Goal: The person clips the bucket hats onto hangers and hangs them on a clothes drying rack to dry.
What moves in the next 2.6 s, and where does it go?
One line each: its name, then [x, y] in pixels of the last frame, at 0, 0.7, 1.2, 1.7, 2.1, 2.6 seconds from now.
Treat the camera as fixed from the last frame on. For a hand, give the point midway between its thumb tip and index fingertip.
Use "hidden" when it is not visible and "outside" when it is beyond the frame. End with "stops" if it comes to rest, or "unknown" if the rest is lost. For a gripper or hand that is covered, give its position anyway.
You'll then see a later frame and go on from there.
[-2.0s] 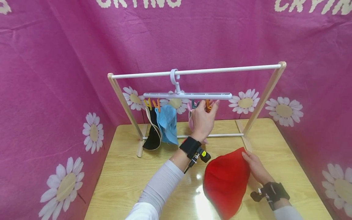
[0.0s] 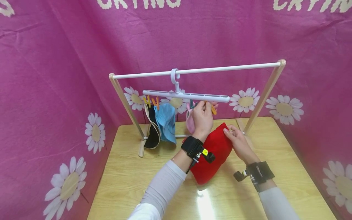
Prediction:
red bucket hat: [212, 153] [212, 148] [212, 145] stops
right hand: [223, 130] [219, 122] [217, 119] [218, 117] [218, 115] [219, 113]

